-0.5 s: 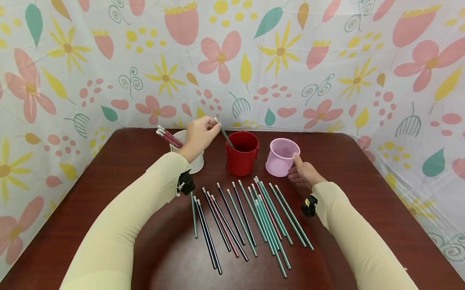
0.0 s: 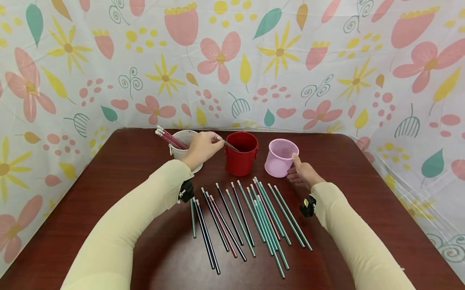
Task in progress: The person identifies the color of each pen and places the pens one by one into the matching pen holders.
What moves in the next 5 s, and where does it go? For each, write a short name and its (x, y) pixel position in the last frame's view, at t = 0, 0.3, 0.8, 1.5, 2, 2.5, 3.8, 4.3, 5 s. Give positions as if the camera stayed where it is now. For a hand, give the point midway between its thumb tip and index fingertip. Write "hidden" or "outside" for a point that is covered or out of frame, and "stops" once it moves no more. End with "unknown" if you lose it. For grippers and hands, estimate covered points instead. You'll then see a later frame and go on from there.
teal pencil with white eraser: (193, 217) (193, 217) (193, 217) (193, 217) (193, 217) (191, 208) (195, 140) (214, 128) (231, 141)
left hand: (230, 142) (229, 145) (207, 177) (192, 195) (195, 195) (195, 193) (208, 138) (223, 124) (241, 141)

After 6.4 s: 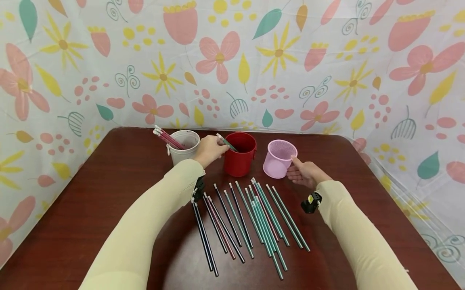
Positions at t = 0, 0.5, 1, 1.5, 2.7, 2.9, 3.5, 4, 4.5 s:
dark blue pencil with white eraser: (201, 235) (201, 235) (201, 235) (201, 234) (198, 175) (201, 163) (242, 135) (268, 136) (276, 145)
left hand: (234, 148) (225, 167) (198, 196) (198, 201) (198, 147) (195, 138) (236, 115) (270, 120) (284, 132)

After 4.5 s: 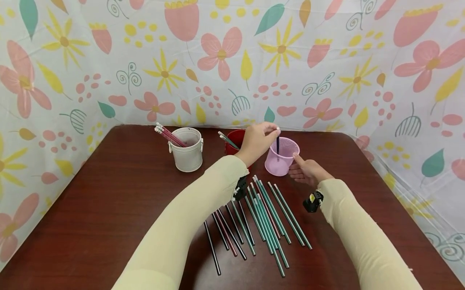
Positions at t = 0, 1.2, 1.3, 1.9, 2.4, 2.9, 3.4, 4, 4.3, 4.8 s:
dark blue pencil with white eraser: (210, 242) (210, 242) (210, 242) (210, 242) (207, 238) (202, 236) (186, 228) (207, 171) (211, 156) (256, 143)
left hand: (286, 130) (259, 160) (251, 168) (205, 201) (206, 202) (208, 205) (211, 200) (209, 159) (206, 148) (248, 139)

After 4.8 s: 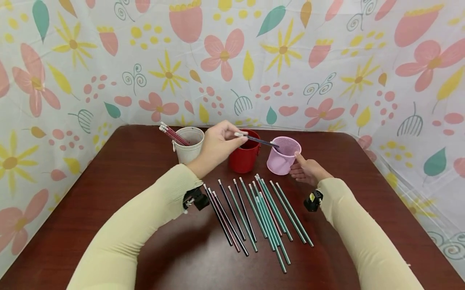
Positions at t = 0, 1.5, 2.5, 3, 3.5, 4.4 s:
dark blue pencil with white eraser: (257, 140) (278, 149) stops
red pencil with white eraser: (223, 220) (223, 220) (223, 220) (223, 220) (225, 219) (220, 195)
dark blue pencil with white eraser: (217, 214) (217, 214) (217, 214) (217, 214) (219, 216) (199, 222)
left hand: (250, 137) (280, 143) (253, 173) unknown

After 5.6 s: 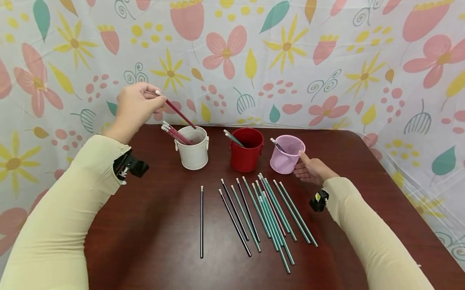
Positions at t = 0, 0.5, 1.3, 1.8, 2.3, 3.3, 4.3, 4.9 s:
red pencil with white eraser: (176, 110) (174, 122) (178, 134) (178, 133) hidden hidden hidden hidden
dark blue pencil with white eraser: (202, 222) (202, 222) (202, 222) (202, 222) (202, 222) (206, 211) (268, 137) (277, 116)
left hand: (171, 97) (167, 109) (177, 131) (180, 135) (207, 189) (219, 184) (257, 124) (271, 106)

